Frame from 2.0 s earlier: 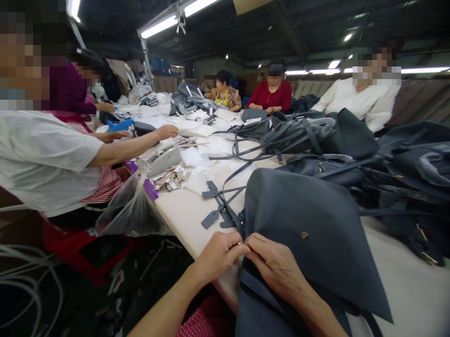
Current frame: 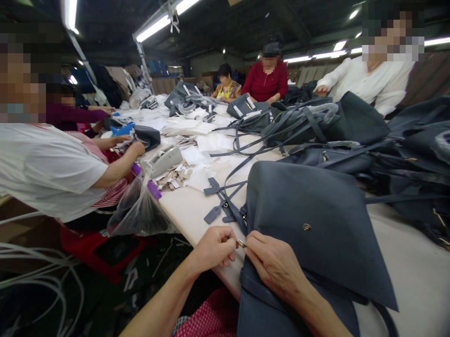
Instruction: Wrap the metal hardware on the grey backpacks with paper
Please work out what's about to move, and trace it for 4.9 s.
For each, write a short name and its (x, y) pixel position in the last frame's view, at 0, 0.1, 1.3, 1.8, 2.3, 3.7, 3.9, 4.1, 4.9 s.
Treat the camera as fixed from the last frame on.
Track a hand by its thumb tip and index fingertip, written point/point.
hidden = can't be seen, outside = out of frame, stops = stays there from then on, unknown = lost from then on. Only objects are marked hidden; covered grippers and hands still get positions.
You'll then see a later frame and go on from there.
left hand: (236, 246)/(235, 249) (234, 246)/(234, 248) (251, 243)/(247, 247) (253, 243)/(249, 245) (252, 244)/(248, 247) (243, 248)/(240, 251) stops

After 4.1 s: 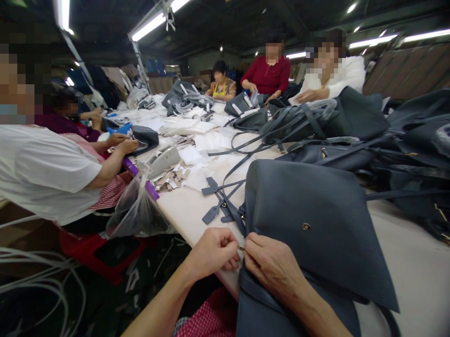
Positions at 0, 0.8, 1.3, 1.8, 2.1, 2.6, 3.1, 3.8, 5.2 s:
grey backpack: (305, 246) (306, 246) (306, 246) (305, 246) (305, 247) (307, 248) (304, 267) (302, 241) (321, 231)
left hand: (237, 250)/(239, 252) (239, 248)/(236, 252) (239, 245)/(236, 251) (237, 242)/(236, 246) (248, 254)/(243, 260) (232, 240)/(228, 233) (212, 252)/(220, 254) (277, 265)/(271, 274) (285, 229)/(276, 231)
right hand: (247, 250)/(249, 261) (248, 249)/(249, 261) (247, 249)/(249, 260) (248, 245)/(250, 258) (251, 242)/(253, 255) (250, 245)/(251, 258) (342, 326)/(318, 316) (330, 309)/(317, 308) outside

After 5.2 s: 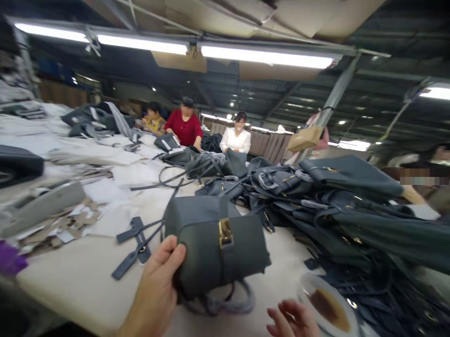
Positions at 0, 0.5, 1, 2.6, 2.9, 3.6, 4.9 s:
grey backpack: (211, 243) (219, 232) hidden (193, 223) (191, 223) (201, 213) (196, 215)
grey leather tag with buckle strap: (126, 265) (126, 265) (126, 265) hidden (213, 226) (201, 213) (199, 218)
left hand: (191, 248)/(189, 254) (233, 261)/(244, 242) (163, 265)/(171, 262) (179, 199)/(194, 205) (181, 203)/(192, 202) (194, 187)/(194, 192) (192, 229)/(193, 227)
right hand: (271, 313)/(276, 307) (251, 226)/(247, 230) unknown

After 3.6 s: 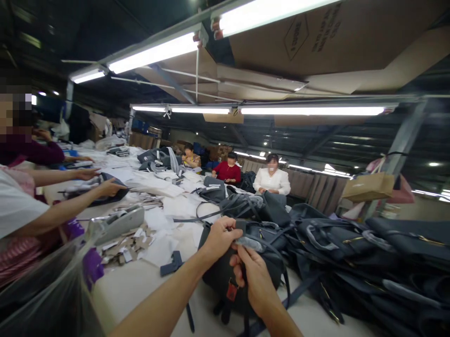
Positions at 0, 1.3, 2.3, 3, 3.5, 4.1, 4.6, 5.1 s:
grey leather tag with buckle strap: (240, 262) (238, 267) (238, 262) (234, 263) (235, 278) (217, 309) (217, 311) (217, 275)
left hand: (239, 231)/(239, 237) (236, 279)/(237, 277) (245, 279)/(244, 272) (241, 280)/(242, 273) (239, 276)/(232, 269) (235, 261)/(234, 273) (252, 268)/(245, 275) (243, 260)/(238, 270)
right hand: (237, 244)/(233, 252) (238, 273)/(237, 260) (245, 272)/(251, 275) (243, 274)/(248, 256) (237, 285)/(241, 279) (221, 323)/(237, 322) outside outside

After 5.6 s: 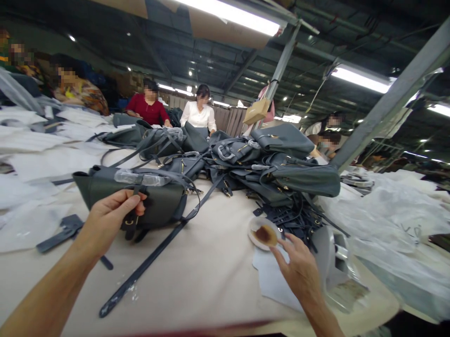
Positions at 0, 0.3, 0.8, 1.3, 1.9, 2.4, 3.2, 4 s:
grey leather tag with buckle strap: (130, 220) (132, 217) (132, 217) (132, 218) (130, 218) (120, 231) (119, 247) (136, 243)
white wrapping paper sheet: (276, 276) (279, 279) (277, 280) (249, 267) (240, 282) (209, 226) (92, 273) (98, 266)
white wrapping paper sheet: hidden hidden hidden hidden (245, 271) (142, 278) stops
left hand: (143, 197)/(142, 203) (143, 196)/(144, 197) (142, 197)/(143, 196) (143, 196)/(144, 197) (141, 198)/(144, 197) (137, 201)/(135, 208) (128, 215)/(130, 214) (91, 241)/(131, 256)
right hand: (271, 248)/(274, 241) (267, 304)/(272, 272) (285, 317)/(273, 302) (243, 280)/(237, 284) (234, 272)/(241, 280) (215, 215)/(213, 206) (131, 228)/(129, 219) (127, 226)/(152, 200)

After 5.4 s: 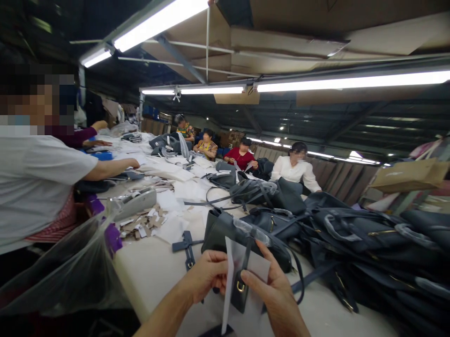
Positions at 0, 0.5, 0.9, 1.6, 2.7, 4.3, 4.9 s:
grey leather tag with buckle strap: (240, 288) (247, 293) (251, 289) (252, 287) (245, 280) hidden hidden
white wrapping paper sheet: (244, 288) (248, 289) (255, 291) (257, 290) (243, 290) hidden hidden
left hand: (239, 263)/(236, 271) (249, 267)/(249, 265) (251, 261)/(249, 259) (255, 263)/(253, 263) (247, 265)/(244, 255) unknown
right hand: (243, 269)/(257, 242) (244, 267)/(257, 239) (277, 281)/(261, 273) (257, 294)/(258, 279) (248, 261)/(247, 265) unknown

